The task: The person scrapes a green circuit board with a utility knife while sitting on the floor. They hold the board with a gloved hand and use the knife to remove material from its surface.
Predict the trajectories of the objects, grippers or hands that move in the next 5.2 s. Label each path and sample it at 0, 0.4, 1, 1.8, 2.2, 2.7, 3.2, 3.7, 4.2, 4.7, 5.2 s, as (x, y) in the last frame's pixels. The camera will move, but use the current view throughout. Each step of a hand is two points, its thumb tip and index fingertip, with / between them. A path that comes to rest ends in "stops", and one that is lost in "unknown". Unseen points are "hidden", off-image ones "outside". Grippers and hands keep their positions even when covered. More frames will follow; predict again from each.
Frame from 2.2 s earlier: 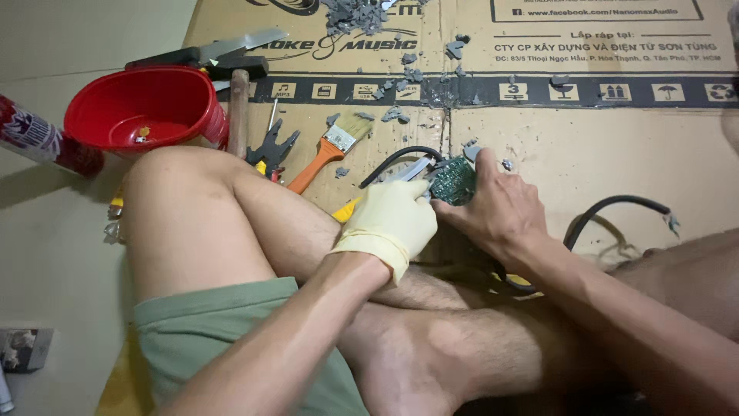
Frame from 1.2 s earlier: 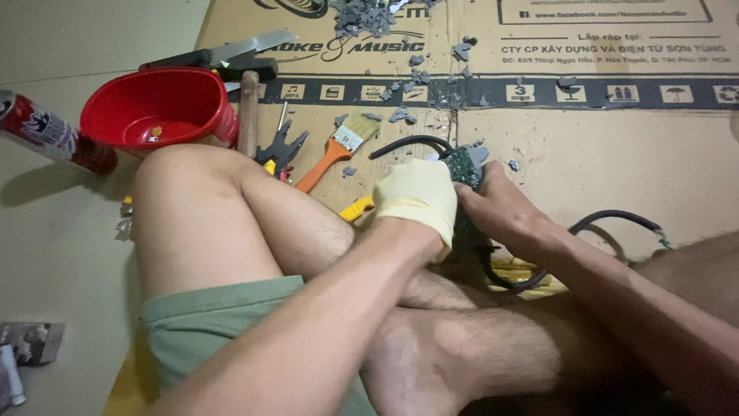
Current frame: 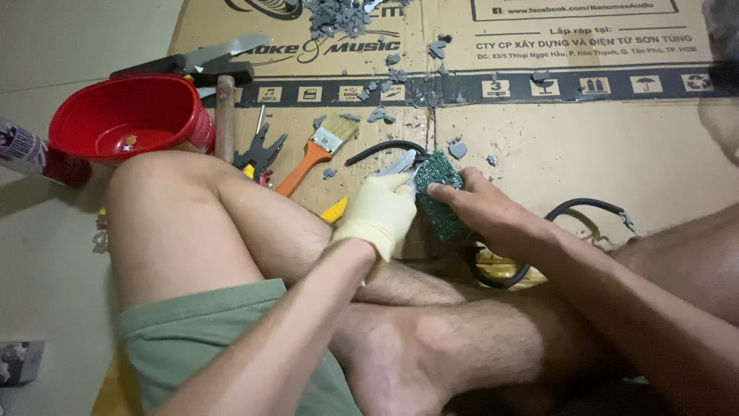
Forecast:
left hand: (406, 187)/(413, 175) (402, 185)/(408, 174) (410, 190)/(419, 177) (408, 189)/(419, 179) (410, 190)/(413, 178) (408, 189)/(411, 180) (405, 183)/(411, 190) (405, 189)/(416, 193) (405, 191)/(413, 189) (407, 188)/(418, 184) (403, 187)/(408, 191)
right hand: (439, 179)/(459, 179) (444, 183)/(461, 183) (426, 185)/(446, 185) (432, 187)/(447, 186) (435, 186)/(451, 185) (432, 188)/(450, 185) (440, 185)/(463, 185) (437, 182)/(457, 182) (428, 184)/(449, 184) (423, 184)/(441, 185) (438, 185)/(456, 184)

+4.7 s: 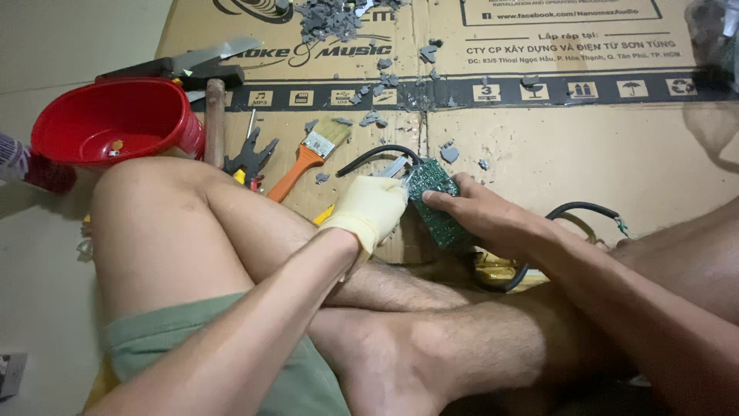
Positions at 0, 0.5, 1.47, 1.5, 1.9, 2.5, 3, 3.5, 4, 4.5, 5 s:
left hand: (399, 192)/(410, 188) (395, 192)/(400, 195) (399, 190)/(403, 201) (396, 189)/(400, 200) (400, 190)/(403, 198) (400, 190)/(406, 197) (401, 195)/(408, 189) (395, 192)/(403, 196) (398, 198)/(404, 196) (391, 195)/(400, 192) (397, 203)/(407, 190)
right hand: (415, 188)/(433, 189) (430, 189)/(447, 188) (417, 190)/(437, 191) (417, 190)/(437, 190) (417, 188)/(437, 188) (418, 186)/(439, 187) (424, 174)/(444, 187) (427, 177)/(443, 187) (429, 177)/(447, 186) (420, 200)/(458, 179) (411, 212)/(458, 184)

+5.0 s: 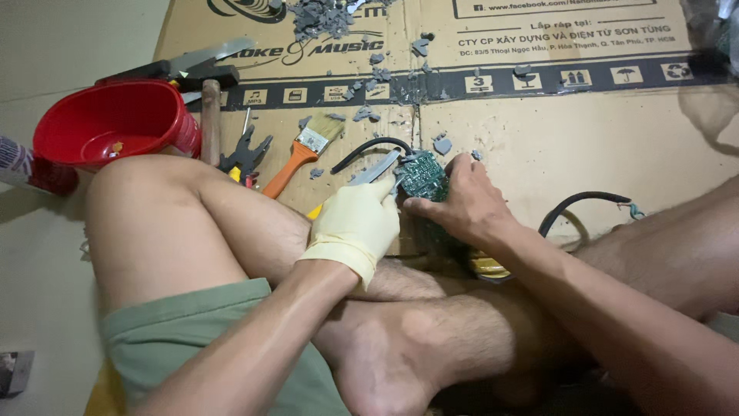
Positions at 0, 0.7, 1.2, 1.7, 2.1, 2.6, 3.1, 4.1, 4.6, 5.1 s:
left hand: (390, 196)/(400, 183) (391, 187)/(400, 189) (390, 195)/(401, 198) (391, 193)/(401, 191) (393, 188)/(401, 191) (384, 191)/(393, 191) (384, 191)/(390, 193) (390, 189)/(389, 194) (381, 194)/(374, 200) (381, 202)/(378, 204)

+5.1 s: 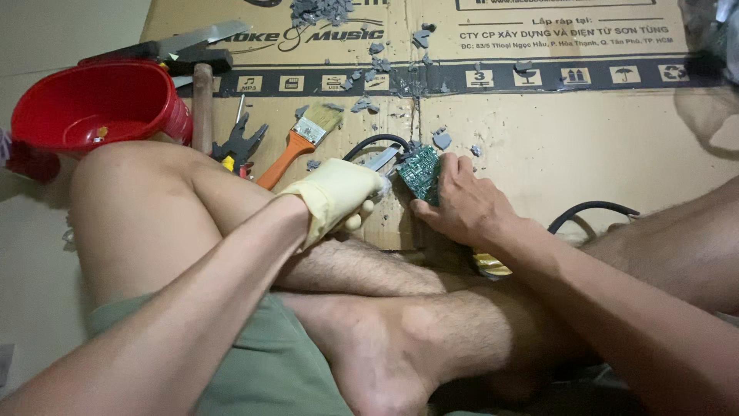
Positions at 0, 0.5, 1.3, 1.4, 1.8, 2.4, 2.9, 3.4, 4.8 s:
left hand: (380, 195)/(377, 197) (378, 184)/(381, 194) (380, 190)/(373, 193) (376, 185)/(373, 191) (385, 186)/(391, 196) (390, 186)/(394, 193) (385, 185)/(395, 184) (385, 185)/(388, 190) (388, 186)/(395, 191)

